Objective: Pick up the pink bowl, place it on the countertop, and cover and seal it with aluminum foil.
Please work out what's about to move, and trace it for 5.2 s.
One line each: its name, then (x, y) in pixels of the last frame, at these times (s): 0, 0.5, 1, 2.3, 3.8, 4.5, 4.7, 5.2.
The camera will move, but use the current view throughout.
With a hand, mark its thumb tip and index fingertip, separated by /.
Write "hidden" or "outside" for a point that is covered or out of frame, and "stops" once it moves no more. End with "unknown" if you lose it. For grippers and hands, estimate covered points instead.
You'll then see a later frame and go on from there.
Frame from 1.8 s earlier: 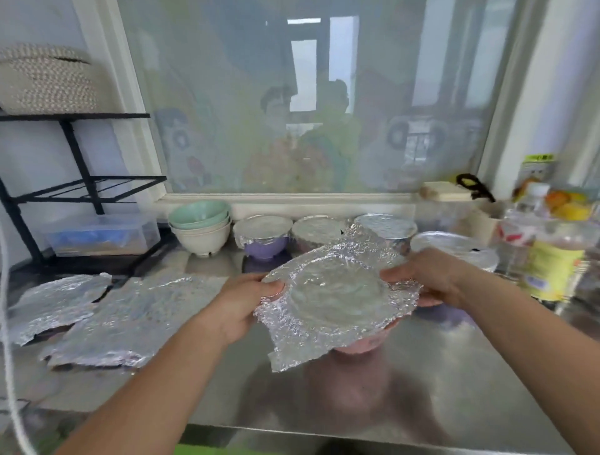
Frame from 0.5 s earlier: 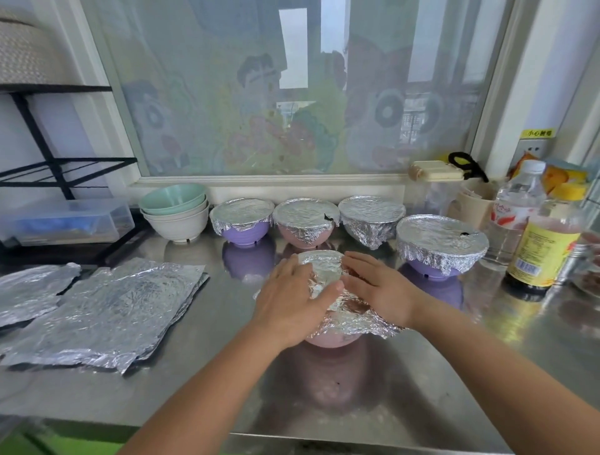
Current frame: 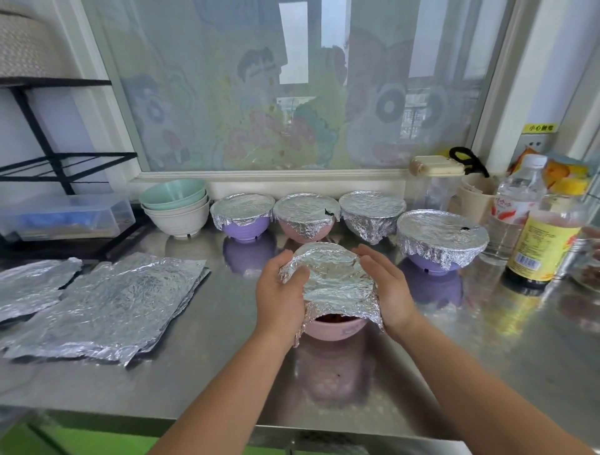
aluminum foil sheet: (331, 281) (336, 292) (339, 293) (335, 288) (324, 293) (325, 284) stops
left hand: (308, 265)/(295, 253) (376, 310)/(316, 256) (347, 314)/(321, 261) (296, 263)/(297, 272) (275, 267)/(267, 252) (279, 260)/(286, 257) (271, 257)/(275, 255) (287, 275)/(300, 259)
right hand: (352, 261)/(353, 250) (314, 259)/(302, 243) (322, 255)/(324, 240) (356, 238)/(350, 251) (352, 242)/(347, 246) (361, 254)/(355, 266) (354, 237)/(354, 226) (352, 247)/(352, 255)

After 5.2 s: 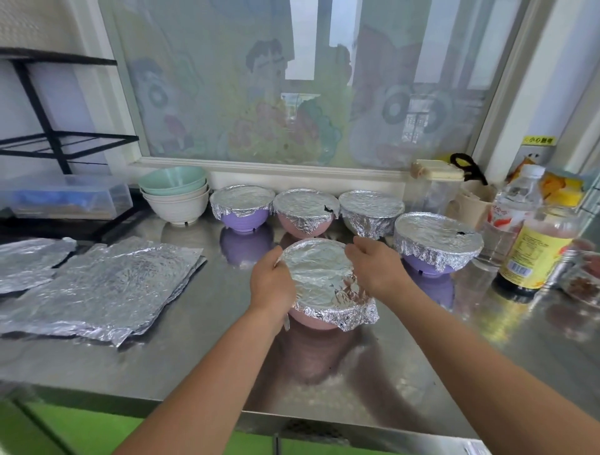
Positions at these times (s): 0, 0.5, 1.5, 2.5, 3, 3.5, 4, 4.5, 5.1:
pink bowl: (317, 313) (317, 315) (329, 317) (320, 315) (318, 314) (320, 314) (324, 317) (320, 319) (326, 310)
left hand: (284, 268)/(298, 253) (284, 256)/(289, 254) (360, 330)/(289, 237) (316, 291)/(264, 239) (293, 229)/(301, 237) (285, 232)/(299, 238) (318, 306)/(318, 305) (321, 307)/(314, 306) (321, 305)/(311, 301)
right hand: (350, 243)/(349, 252) (343, 240)/(337, 244) (388, 236)/(371, 230) (415, 260)/(391, 256) (373, 260)/(366, 254) (375, 255)/(367, 250) (339, 308)/(335, 303) (344, 305)/(339, 296) (348, 302)/(342, 294)

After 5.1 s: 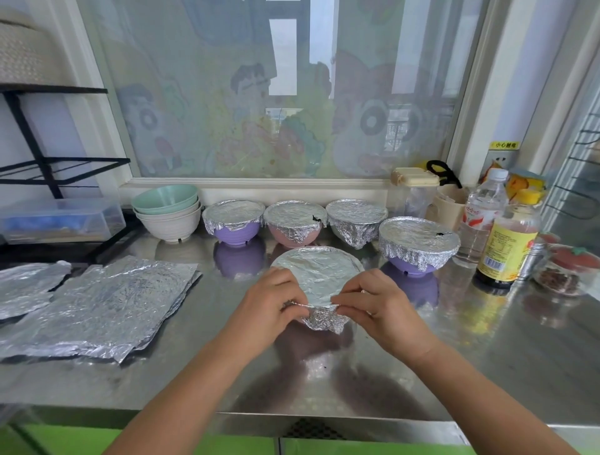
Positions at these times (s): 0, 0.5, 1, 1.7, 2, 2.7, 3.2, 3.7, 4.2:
pink bowl: (318, 311) (318, 305) (320, 306) (322, 307) (332, 309) stops
aluminum foil sheet: (317, 277) (318, 271) (320, 271) (322, 272) (325, 271) (327, 271) (328, 271) (331, 270) (331, 266)
left hand: (313, 308)/(304, 305) (306, 303)/(303, 302) (306, 303)/(303, 299) (319, 311)/(315, 301) (318, 308)/(313, 301) (326, 309)/(319, 301) (319, 306)/(313, 300) (333, 303)/(320, 301) (349, 308)/(337, 302)

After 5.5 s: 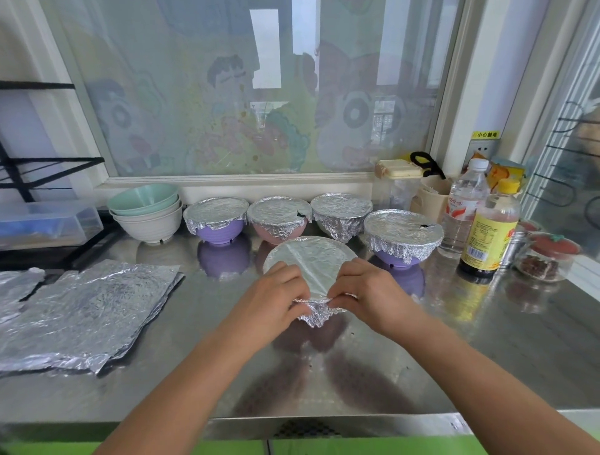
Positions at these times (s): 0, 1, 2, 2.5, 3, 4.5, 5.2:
pink bowl: (314, 304) (311, 303) (324, 302) (324, 302) (324, 302) (324, 298) (327, 297)
aluminum foil sheet: (311, 268) (309, 269) (314, 267) (318, 265) (319, 265) (322, 263) (325, 261)
left hand: (313, 312)/(304, 300) (309, 310)/(299, 299) (311, 301)/(301, 292) (318, 299)/(308, 292) (317, 295)/(307, 290) (331, 296)/(323, 292) (332, 300)/(325, 290)
right hand: (328, 304)/(330, 299) (338, 292)/(338, 292) (345, 289)/(342, 286) (337, 292)/(338, 293) (340, 292)/(339, 289) (350, 291)/(346, 285) (348, 292)/(344, 287)

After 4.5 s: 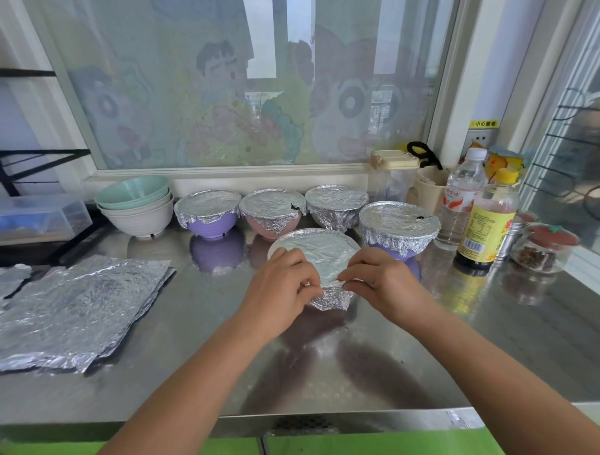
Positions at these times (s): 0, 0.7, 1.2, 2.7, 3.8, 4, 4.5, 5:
pink bowl: (317, 293) (319, 292) (325, 290) (334, 292) (327, 266) (329, 264) (332, 259) (332, 259)
aluminum foil sheet: (315, 257) (318, 255) (324, 256) (332, 255) (326, 233) (325, 232) (321, 235) (321, 235)
left hand: (324, 291)/(316, 286) (326, 294)/(318, 285) (321, 292)/(313, 281) (327, 290)/(311, 245) (321, 273)/(298, 225) (330, 263)/(301, 220) (220, 243)/(201, 224) (112, 217)/(92, 205)
right hand: (343, 285)/(340, 279) (341, 286)/(338, 281) (348, 284)/(346, 281) (354, 282)/(362, 240) (339, 259)/(350, 246) (334, 252)/(348, 239) (274, 234)/(291, 217) (159, 218)/(174, 204)

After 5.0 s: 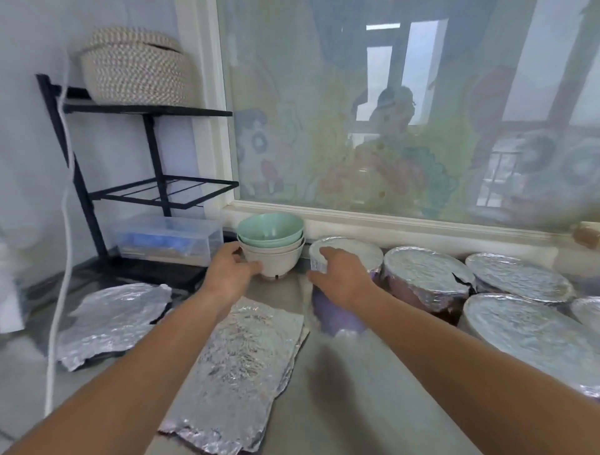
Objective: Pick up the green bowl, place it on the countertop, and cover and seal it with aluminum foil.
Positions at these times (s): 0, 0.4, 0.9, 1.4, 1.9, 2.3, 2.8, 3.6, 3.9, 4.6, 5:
green bowl: (270, 230) (270, 230) (271, 223) (318, 219) (472, 354) outside (479, 450) (475, 440) stops
aluminum foil sheet: (239, 366) (239, 366) (239, 366) (239, 366) (239, 366) (239, 366) (239, 366) (239, 366) (239, 366) (224, 361) (223, 360)
left hand: (266, 262)/(249, 245) (249, 250)/(244, 232) (251, 235)/(231, 210) (289, 232)/(277, 192) (435, 410)/(398, 301) outside/(392, 377) (401, 441)/(403, 404) (336, 396)/(335, 373) (204, 369)/(195, 352) (188, 384)/(149, 342) (169, 365)/(150, 356)
right hand: (309, 270)/(321, 253) (281, 251)/(305, 222) (285, 235)/(296, 206) (340, 243)/(364, 197) (519, 425)/(529, 315) outside/(582, 442) outside/(527, 426) outside/(567, 361) (414, 382)/(416, 334) (263, 376)/(283, 370) (285, 371)/(289, 369)

